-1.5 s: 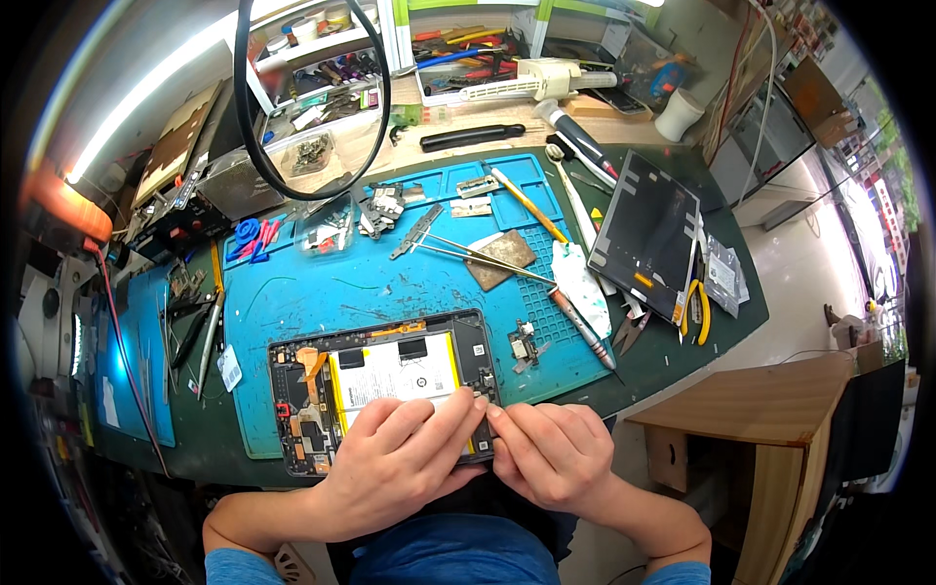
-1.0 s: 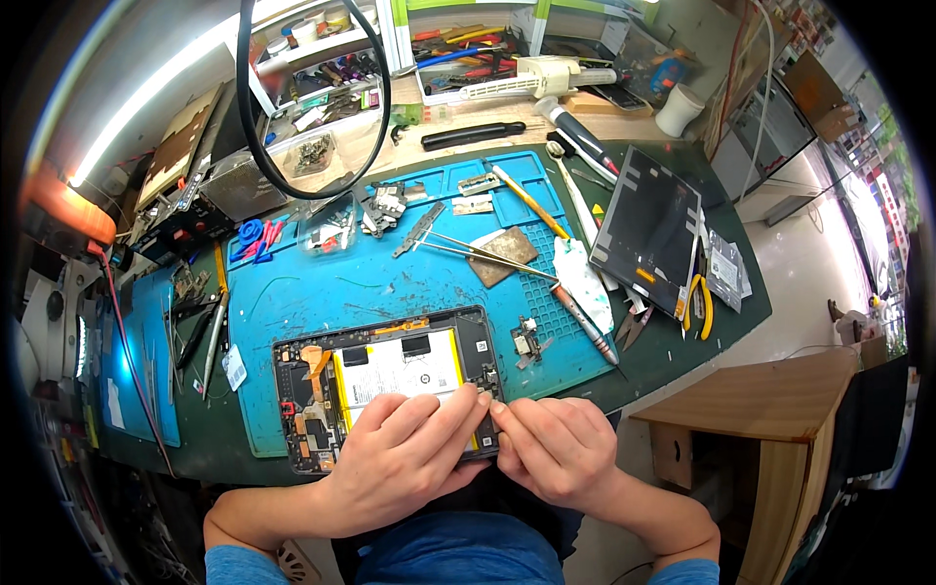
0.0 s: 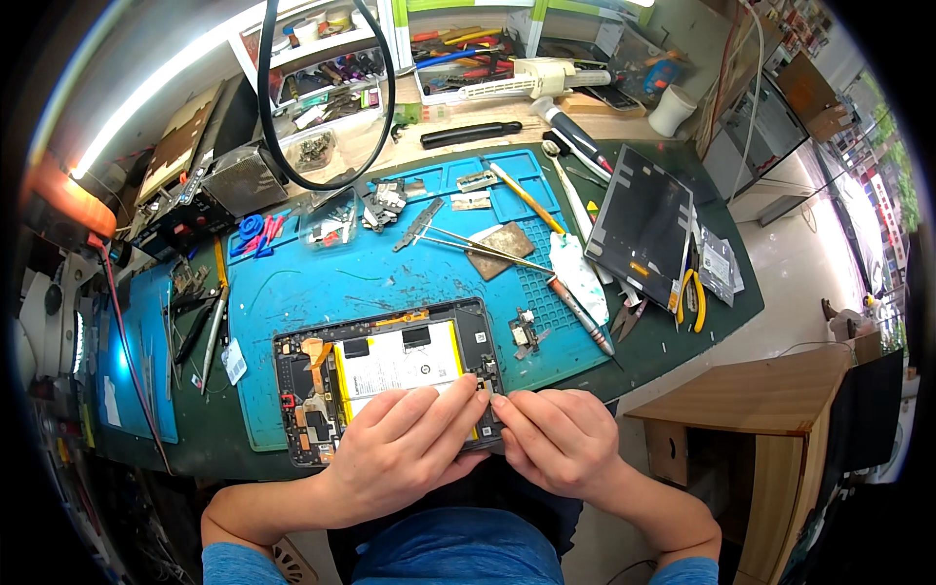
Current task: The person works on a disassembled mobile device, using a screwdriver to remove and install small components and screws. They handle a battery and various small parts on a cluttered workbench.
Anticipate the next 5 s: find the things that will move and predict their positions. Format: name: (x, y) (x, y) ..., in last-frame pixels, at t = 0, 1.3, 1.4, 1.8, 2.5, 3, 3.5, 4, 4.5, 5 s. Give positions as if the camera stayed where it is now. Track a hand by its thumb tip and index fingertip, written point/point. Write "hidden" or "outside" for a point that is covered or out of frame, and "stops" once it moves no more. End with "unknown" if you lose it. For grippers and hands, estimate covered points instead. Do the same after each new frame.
copper-handled precision screwdriver: (579, 314) (579, 314) (579, 314) (579, 314) (540, 237) (545, 244) stops
small metal bracket: (521, 335) (521, 335) (521, 335) (521, 335) (521, 335) (521, 335) (521, 335) (532, 341) (527, 316) (529, 378)
left hand: (471, 452)/(476, 393) (472, 449)/(478, 392) (471, 450)/(478, 393) (472, 445)/(479, 389) (485, 438)/(488, 376) (479, 440)/(483, 386) (464, 456)/(459, 407) (247, 421)/(202, 385) (322, 463)/(302, 431) (362, 466)/(339, 427)
right hand: (510, 427)/(502, 400) (509, 411)/(499, 387) (510, 410)/(500, 386) (533, 389)/(520, 370) (557, 259)/(554, 246) (535, 366)/(535, 337) (550, 312)/(555, 293) (543, 342)/(544, 326) (549, 314)/(543, 308) (555, 376)/(555, 367)

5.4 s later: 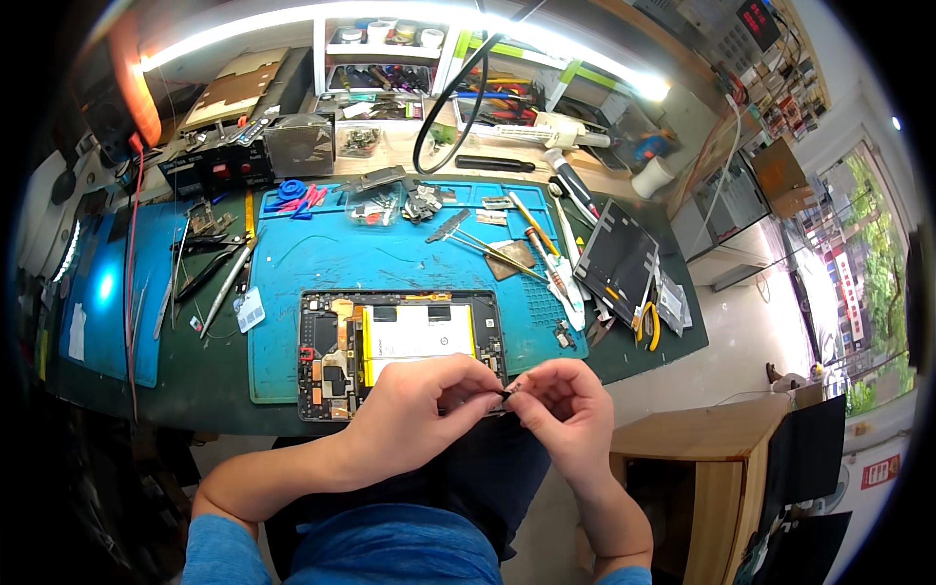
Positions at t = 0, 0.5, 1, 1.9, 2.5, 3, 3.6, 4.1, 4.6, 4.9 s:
small metal bracket: (507, 392) (508, 364) (500, 365) (498, 368) (509, 369) (507, 365) (499, 368) (503, 381) (498, 373) (496, 375)
left hand: (489, 405)/(495, 384) (467, 372)/(476, 343) (467, 392)/(479, 368) (485, 387)/(494, 352) (460, 373)/(475, 332) (466, 378)/(479, 336) (481, 387)/(489, 359) (475, 374)/(480, 342) (469, 391)/(479, 359) (463, 399)/(482, 368)
right hand: (509, 402)/(518, 379) (516, 367)/(511, 347) (510, 374)/(504, 366) (506, 387)/(501, 348) (518, 370)/(510, 357) (516, 367)/(510, 350) (513, 386)/(504, 363) (519, 409)/(514, 389) (510, 407)/(508, 383) (503, 405)/(506, 383)

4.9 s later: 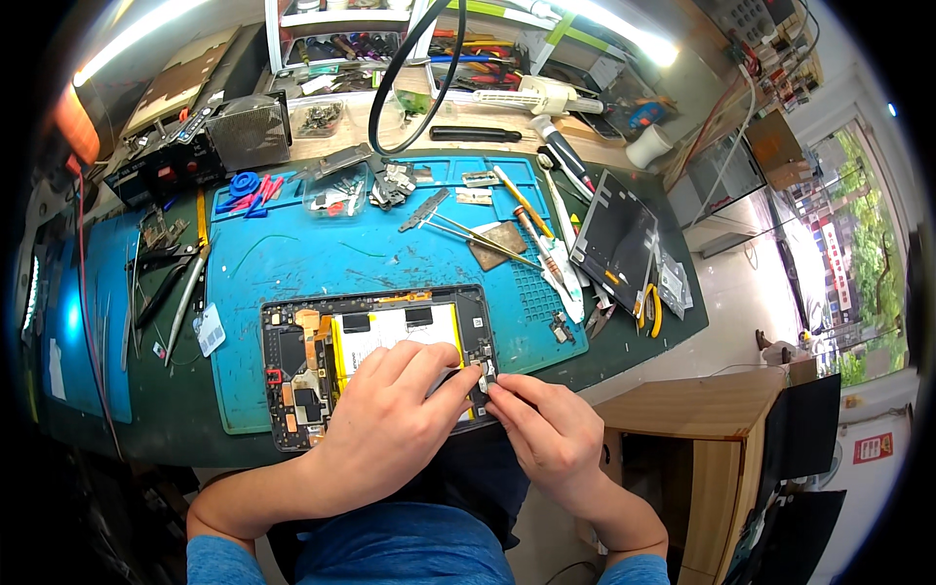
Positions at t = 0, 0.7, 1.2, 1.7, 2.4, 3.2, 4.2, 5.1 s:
copper-handled precision screwdriver: (538, 243) (538, 243) (538, 243) (538, 243) (538, 243) (538, 243) (534, 233) (488, 226)
small metal bracket: (487, 382) (492, 397) (493, 403) (492, 400) (492, 395) hidden hidden (486, 374)
left hand: (452, 406)/(471, 373) (450, 415)/(468, 377) (444, 418)/(468, 382) (443, 420)/(468, 382) (440, 423)/(476, 387) (437, 426)/(478, 395) (439, 415)/(484, 389) (393, 349)/(397, 329)
right hand: (495, 409)/(498, 387) (501, 423)/(501, 404) (504, 430)/(501, 412) (504, 427)/(499, 409) (502, 424)/(498, 406) (488, 430)/(496, 401) (536, 251)/(542, 235) (493, 222)/(499, 176)

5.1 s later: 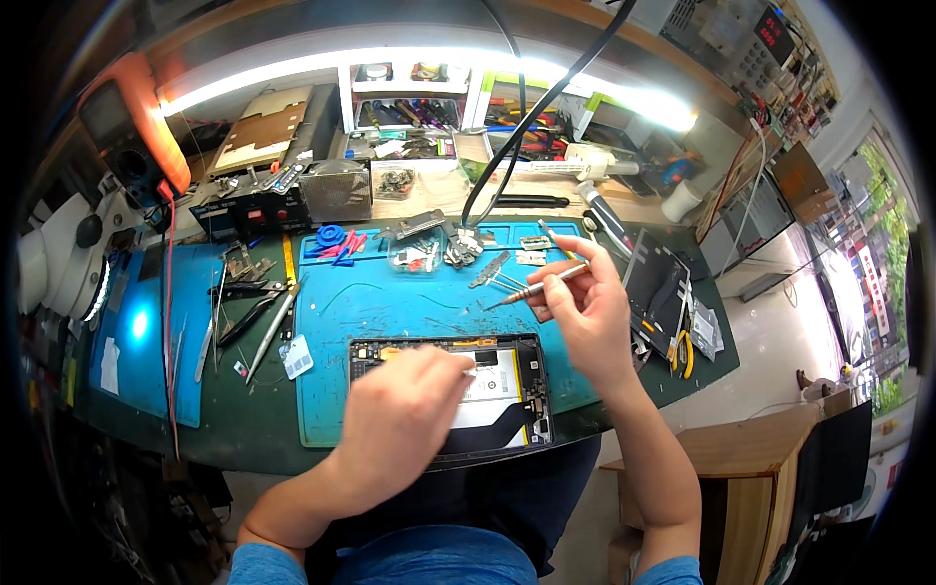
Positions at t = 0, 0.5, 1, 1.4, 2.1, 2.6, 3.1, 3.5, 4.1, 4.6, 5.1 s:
copper-handled precision screwdriver: (544, 284) (561, 357) (579, 410) (574, 418) (588, 414) (623, 395) (602, 392) (599, 393) (580, 408) stops
left hand: (463, 383)/(468, 366) (486, 388)/(475, 382) (518, 432)/(506, 420) (527, 449)/(505, 435) (521, 444)/(513, 431) (520, 482)/(536, 422) (511, 465)/(533, 422) stops
right hand: (547, 280)/(552, 241) (564, 356)/(570, 291) (575, 412)/(585, 350) (562, 421)/(571, 360) (567, 421)/(586, 357) (611, 394)/(640, 333) (589, 396)/(612, 334) (576, 402)/(603, 338) (573, 418)/(566, 377) (573, 419)/(569, 360) (572, 415)/(577, 358)

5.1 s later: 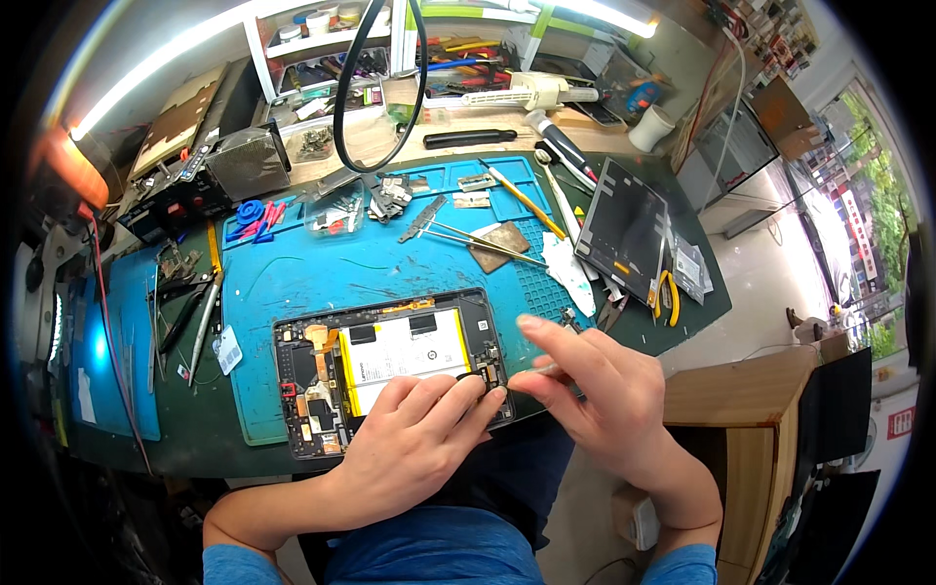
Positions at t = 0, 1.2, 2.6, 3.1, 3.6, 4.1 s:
copper-handled precision screwdriver: (544, 376) (562, 282) (527, 292) stops
black plastic speaker cover: (333, 180) (333, 180) (429, 322) (485, 305) (479, 317) (474, 318)
left hand: (471, 438)/(493, 391) (475, 432)/(506, 387) (370, 313)/(379, 294) (435, 355)/(430, 274) (435, 314)/(444, 293) (426, 308)/(443, 287)
right hand: (533, 385)/(527, 317) (553, 315)/(561, 259) (506, 310)/(488, 277) (503, 295)/(492, 270) (487, 294)/(485, 278) (529, 335)/(519, 317)

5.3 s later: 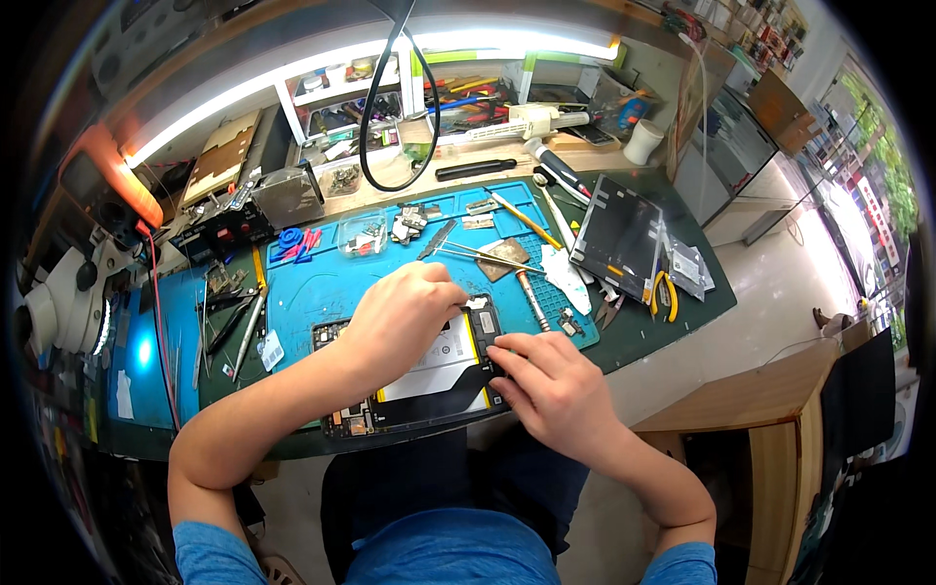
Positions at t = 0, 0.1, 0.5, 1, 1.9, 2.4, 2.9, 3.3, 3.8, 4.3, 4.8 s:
black plastic speaker cover: (484, 325) (485, 324) (485, 324) (482, 312) (462, 306) (459, 306) (455, 305) (461, 304) (481, 313) stops
left hand: (452, 313)/(458, 303) (452, 314)/(460, 302) (445, 320)/(464, 303) (443, 319)/(467, 301) (428, 315)/(424, 309) (429, 318)/(425, 313) (406, 352)/(415, 318) (412, 372)/(423, 321) (429, 378)/(440, 316) (480, 415)/(488, 348) (475, 431)/(499, 358)
right hand: (501, 382)/(497, 354) (499, 383)/(499, 353) (500, 383)/(500, 355) (486, 378)/(486, 339) (476, 360)/(480, 324) (474, 355)/(476, 316) (477, 361)/(479, 318) (477, 360)/(479, 318) (549, 355)/(515, 327) (535, 400)/(510, 371) (524, 406)/(508, 376)

